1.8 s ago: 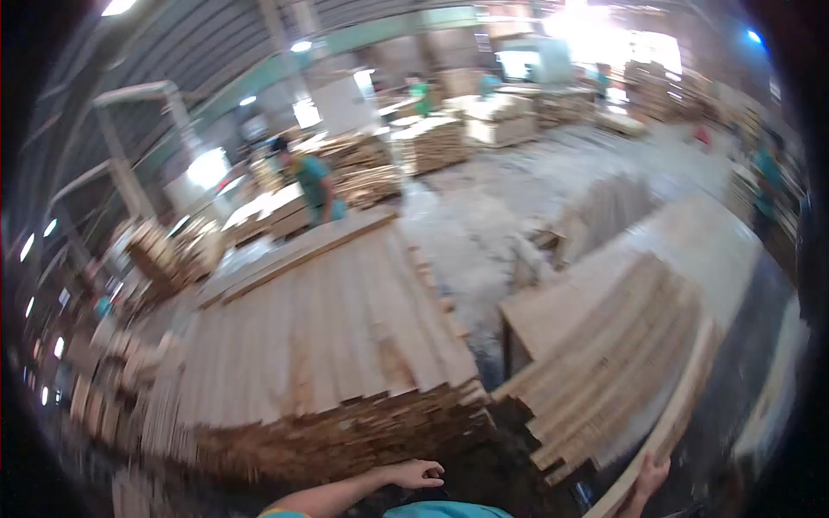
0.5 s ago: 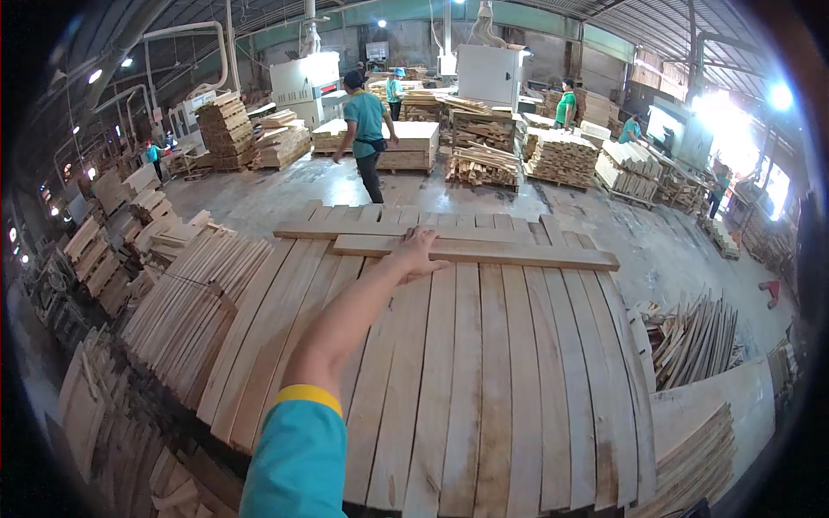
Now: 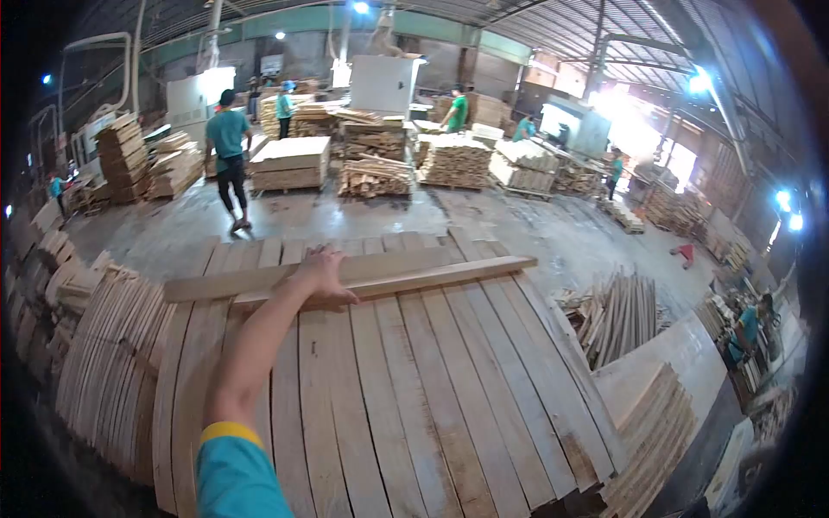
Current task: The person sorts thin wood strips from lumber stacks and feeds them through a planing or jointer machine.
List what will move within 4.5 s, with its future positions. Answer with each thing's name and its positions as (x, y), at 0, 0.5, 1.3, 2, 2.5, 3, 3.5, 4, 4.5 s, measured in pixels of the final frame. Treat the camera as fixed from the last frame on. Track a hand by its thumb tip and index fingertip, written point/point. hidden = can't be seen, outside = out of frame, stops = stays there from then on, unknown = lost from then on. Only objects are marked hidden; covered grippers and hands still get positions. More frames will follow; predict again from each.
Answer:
light wood strip: hidden hidden (660, 484) (660, 484) (660, 484) (660, 484) (663, 513) outside outside
pale wood plank: hidden (405, 265) (601, 397) (658, 429) (668, 449) stops
pale wood plank: (303, 268) (303, 289) (528, 453) (603, 484) (641, 471) stops

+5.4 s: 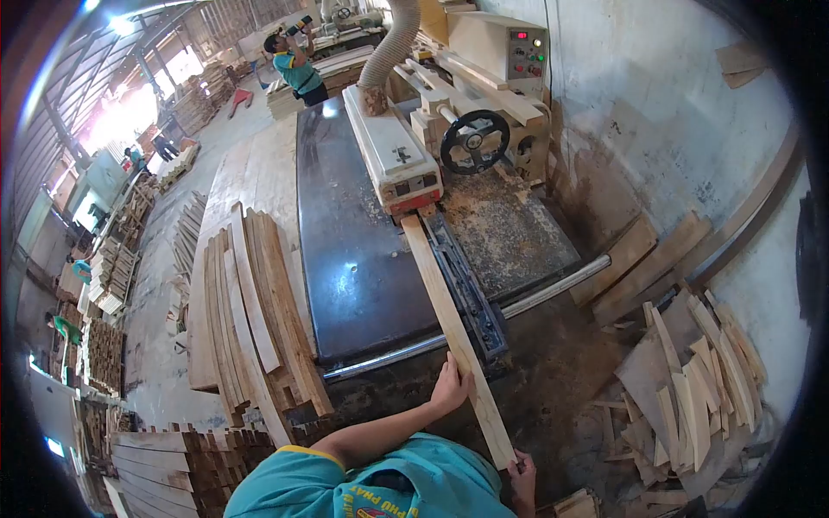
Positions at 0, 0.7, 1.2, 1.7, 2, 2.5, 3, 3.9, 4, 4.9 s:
light wood strip: (452, 330) (450, 310) (436, 279) (423, 251) (410, 233) (400, 233) stops
tan wood strip: (293, 317) (293, 317) (293, 317) (293, 317) (293, 317) (293, 317) (291, 314) (320, 307) (323, 306) (434, 333)
left hand: (471, 371)/(451, 351) (471, 348)/(448, 328) (451, 302)/(429, 283) (434, 263)/(414, 249) (415, 287)/(415, 284) (372, 400)/(379, 401) (314, 409)/(333, 406) (380, 395)/(390, 393) (389, 395)/(397, 394) (451, 362)/(427, 339)
right hand: (509, 462)/(514, 451) (511, 444)/(518, 432) (492, 399)/(489, 401) (472, 351)/(456, 365) (459, 323)/(444, 337) (431, 312)/(421, 323) (424, 379)/(419, 387) (399, 390)/(397, 382) (405, 387)/(405, 379) (521, 459)/(519, 454)

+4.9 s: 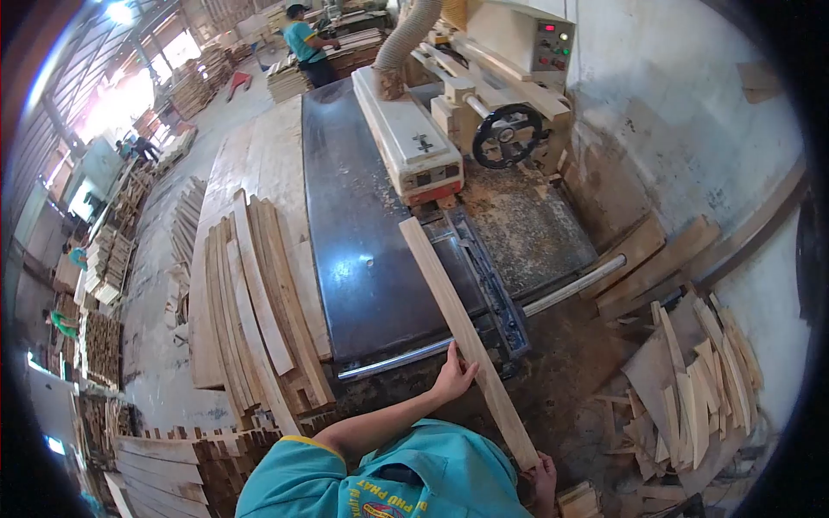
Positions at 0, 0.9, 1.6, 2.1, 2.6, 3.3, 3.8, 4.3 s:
tan wood strip: (465, 337) (477, 296) (452, 249) (414, 239) (392, 251) stops
tan wood strip: (290, 304) (290, 304) (290, 304) (290, 304) (290, 304) (311, 302) (357, 311) (446, 338)
left hand: (477, 364)/(452, 340) (487, 324)/(462, 303) (458, 261)/(435, 244) (429, 347)/(433, 347) (319, 411)/(328, 396) (342, 396)/(353, 392) (394, 380)/(392, 374) (463, 363)/(443, 340)
right hand: (540, 458)/(538, 452) (532, 437)/(536, 427) (504, 373)/(491, 386) (485, 323)/(470, 339) (440, 355)/(431, 368) (419, 377)/(414, 385) (445, 385)/(444, 377) (534, 445)/(530, 443)

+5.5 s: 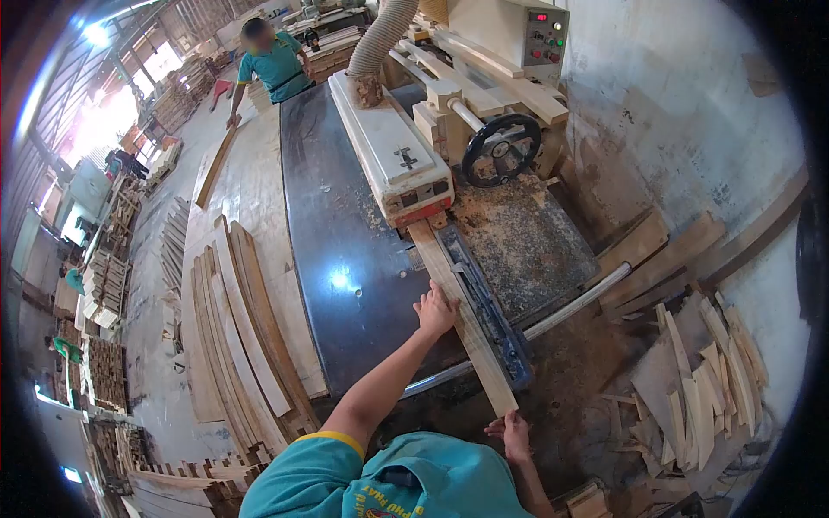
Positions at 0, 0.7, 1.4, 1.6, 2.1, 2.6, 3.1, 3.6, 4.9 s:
pale wood plank: (245, 321) (245, 321) (244, 316) (284, 307) (390, 320) (461, 365) (476, 351) (456, 307) (413, 276)
pale wood plank: (241, 373) (241, 373) (241, 373) (241, 373) (241, 373) (241, 373) (241, 373) (241, 373) (251, 388)
tan wood strip: (455, 298) (389, 320) stops
left hand: (459, 302)/(432, 281) (336, 360)/(319, 352) (293, 383)/(273, 382) (332, 390)/(308, 385) (424, 394)/(404, 385) (480, 399)/(459, 371) (493, 375)/(467, 353) (466, 319)/(444, 300) (268, 415)/(249, 411)
right hand: (512, 410)/(502, 415) (480, 370)/(467, 381) (478, 406)/(468, 410) (459, 412)/(449, 414) (466, 422)/(466, 413) (539, 476)/(536, 470) (539, 470)/(542, 457) (519, 425)/(522, 417) (485, 388)/(470, 399)

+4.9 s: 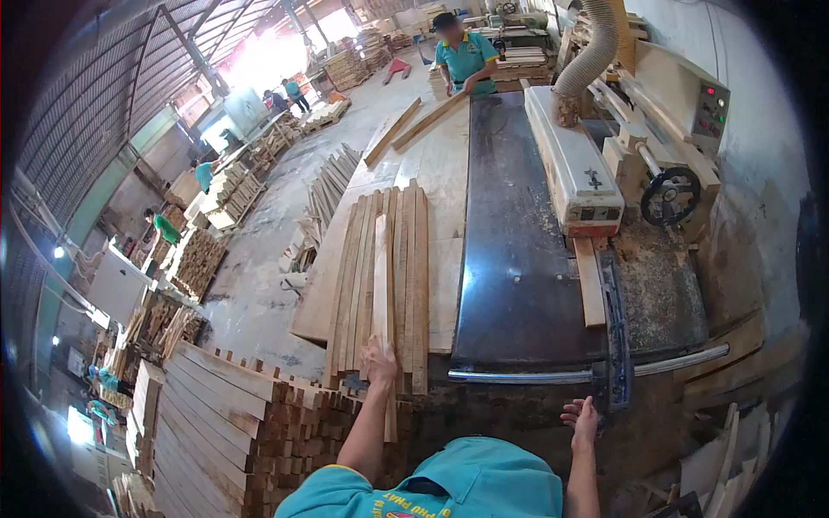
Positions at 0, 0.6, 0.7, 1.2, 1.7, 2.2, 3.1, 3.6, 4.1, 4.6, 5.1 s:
pale wood plank: (383, 317) (499, 322) (517, 325) (562, 356) (607, 365) (615, 336) (604, 273) (595, 262) (589, 261) (589, 261) hidden
brown wood strip: (421, 287) (421, 287) (421, 287) (421, 287) (421, 287) (421, 287) (421, 287) (421, 287) (421, 287) (421, 287) (453, 296)
left hand: (389, 345)/(372, 335) (484, 317)/(511, 319) (502, 324)/(528, 326) (557, 364)/(550, 347) (591, 392)/(585, 366) (603, 369)/(591, 342) (590, 287)/(576, 268) (511, 384)/(516, 389) (443, 400)/(445, 396) (417, 400)/(429, 395) (466, 398)/(468, 391)
right hand: (592, 396)/(574, 402) (549, 415)/(540, 411) (544, 429)/(537, 417) (573, 474)/(582, 462) (578, 500)/(586, 492) (589, 480)/(597, 472) (600, 383)/(582, 393) (600, 339)/(582, 350) (579, 385)/(564, 394) (573, 413)/(561, 417) (529, 403)/(522, 404)

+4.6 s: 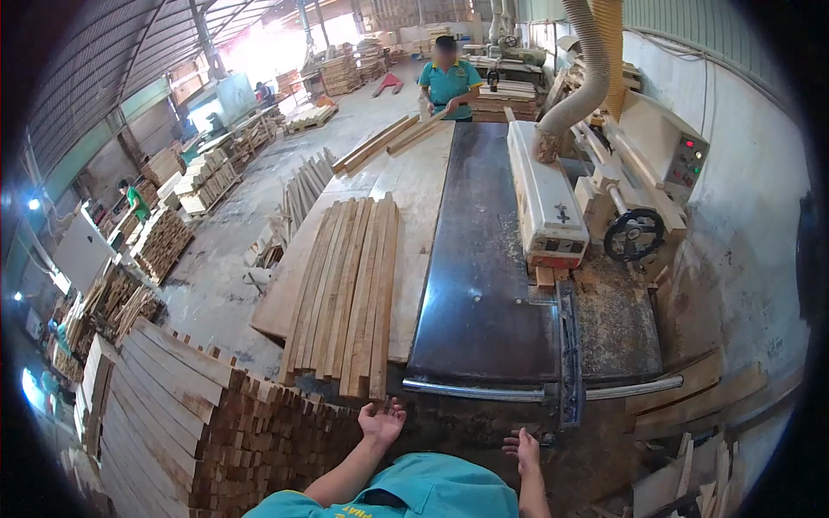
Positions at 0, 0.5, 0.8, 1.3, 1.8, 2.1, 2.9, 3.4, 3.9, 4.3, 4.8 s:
brown wood strip: (383, 298) (414, 308) (423, 312) (466, 328) (523, 377) (552, 380) (569, 340) (566, 298) (553, 282) (532, 275) (532, 275)
brown wood strip: (370, 293) (370, 293) (370, 293) (370, 293) (370, 293) (370, 293) (370, 293) (370, 293) (370, 293) (370, 293) (390, 289)
left hand: (371, 403)/(384, 399) (421, 404)/(423, 398) (439, 413)/(438, 403) (463, 393)/(462, 376) (522, 417)/(515, 383) (543, 420)/(538, 388) (554, 385)/(543, 356) (554, 336)/(541, 310) (528, 356)/(527, 352) (408, 378)/(413, 377) (377, 371)/(390, 370)
right hand: (525, 428)/(512, 432) (481, 414)/(475, 415) (454, 413)/(453, 405) (521, 428)/(498, 425) (542, 504)/(522, 499) (528, 516)/(522, 511) (541, 481)/(538, 477) (550, 428)/(532, 436) (553, 382)/(534, 389) (538, 376)/(519, 386) (506, 407)/(491, 416)

